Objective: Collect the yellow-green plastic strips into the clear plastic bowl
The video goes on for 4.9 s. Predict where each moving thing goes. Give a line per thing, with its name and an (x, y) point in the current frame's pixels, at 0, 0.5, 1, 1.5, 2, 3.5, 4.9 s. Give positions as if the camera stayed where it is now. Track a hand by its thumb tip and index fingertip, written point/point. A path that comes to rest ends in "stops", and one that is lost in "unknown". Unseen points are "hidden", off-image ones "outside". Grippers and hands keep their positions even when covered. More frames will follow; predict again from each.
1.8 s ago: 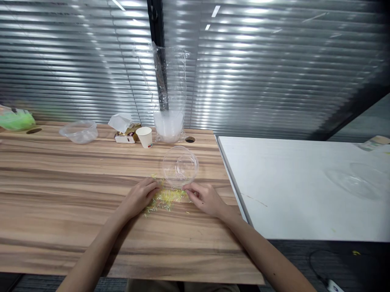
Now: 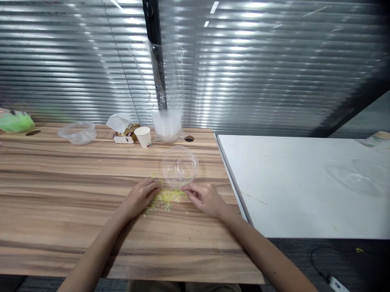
left hand: (158, 189)/(161, 191) (153, 189)/(160, 191) (148, 189)/(157, 188) (149, 185)/(156, 186) (151, 185)/(155, 187) (154, 188)/(157, 192) (155, 188)/(160, 189)

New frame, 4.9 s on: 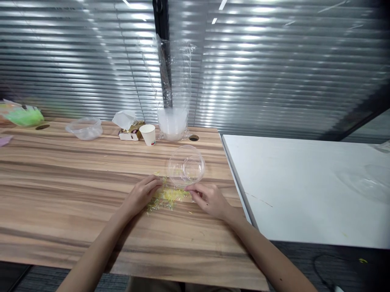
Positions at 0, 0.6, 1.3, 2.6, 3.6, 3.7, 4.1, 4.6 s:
left hand: (158, 186)/(163, 187) (160, 187)/(164, 190) (158, 187)/(166, 187) (153, 180)/(159, 182) (156, 185)/(162, 186) stops

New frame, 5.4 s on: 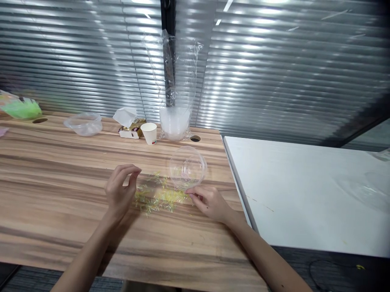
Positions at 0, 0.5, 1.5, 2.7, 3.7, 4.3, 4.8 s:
left hand: (136, 170)/(140, 173) (137, 169)/(136, 170) (151, 178)/(154, 179) (156, 180)/(158, 181) (160, 185)/(164, 185) (156, 182)/(161, 182) (152, 174)/(149, 173)

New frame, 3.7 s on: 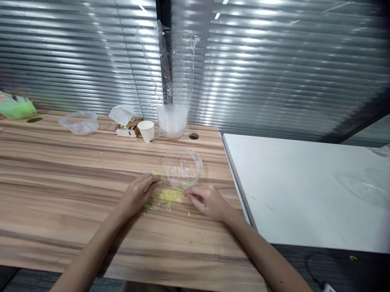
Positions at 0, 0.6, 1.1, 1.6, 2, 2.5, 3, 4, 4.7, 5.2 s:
clear plastic bowl: (183, 168) (184, 167) (185, 167) (187, 168) (180, 176) (172, 183) (170, 186) (173, 183) (172, 178) (172, 178)
left hand: (157, 184)/(162, 184) (153, 181)/(158, 181) (149, 173)/(146, 172) (148, 175)/(148, 174) (154, 177)/(153, 179) (150, 179)/(153, 182) (155, 182)/(159, 183) (157, 179)/(155, 165) stops
right hand: (190, 195)/(183, 197) (191, 194)/(184, 197) (191, 194)/(184, 196) (192, 195)/(183, 198) (190, 203)/(180, 207) (184, 212)/(176, 218) (182, 216)/(174, 223) (181, 214)/(173, 219) (181, 208)/(173, 208) (185, 206)/(173, 207)

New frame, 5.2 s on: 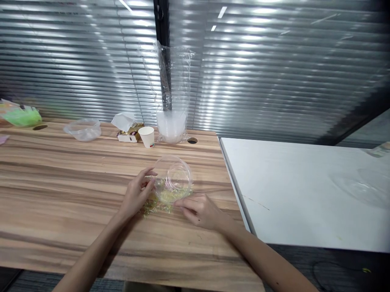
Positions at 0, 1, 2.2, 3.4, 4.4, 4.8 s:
left hand: (156, 179)/(155, 169) (153, 180)/(153, 169) (152, 179)/(151, 170) (127, 198)/(130, 179) (151, 199)/(159, 182) (146, 192)/(151, 175)
right hand: (184, 208)/(173, 208) (182, 208)/(173, 209) (189, 191)/(191, 200) (191, 192)/(196, 205) (195, 189)/(198, 201) (195, 189)/(199, 201)

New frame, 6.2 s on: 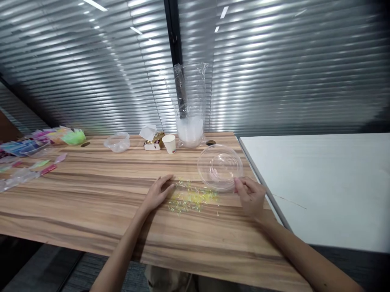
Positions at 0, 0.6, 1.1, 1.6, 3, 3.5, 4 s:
clear plastic bowl: (220, 168) (227, 163) (225, 165) (220, 167) (218, 170) (217, 172) (211, 175)
left hand: (173, 185)/(173, 176) (184, 171)/(186, 170) (187, 181)/(188, 177) (188, 186)/(190, 189) (185, 189)/(190, 191) (189, 189)/(190, 192) (182, 174)/(181, 178)
right hand: (235, 178)/(236, 193) (243, 173)/(242, 188) (240, 174)/(240, 190) (236, 177)/(238, 192) (233, 178)/(236, 192) (231, 179)/(235, 193) (226, 184)/(232, 197)

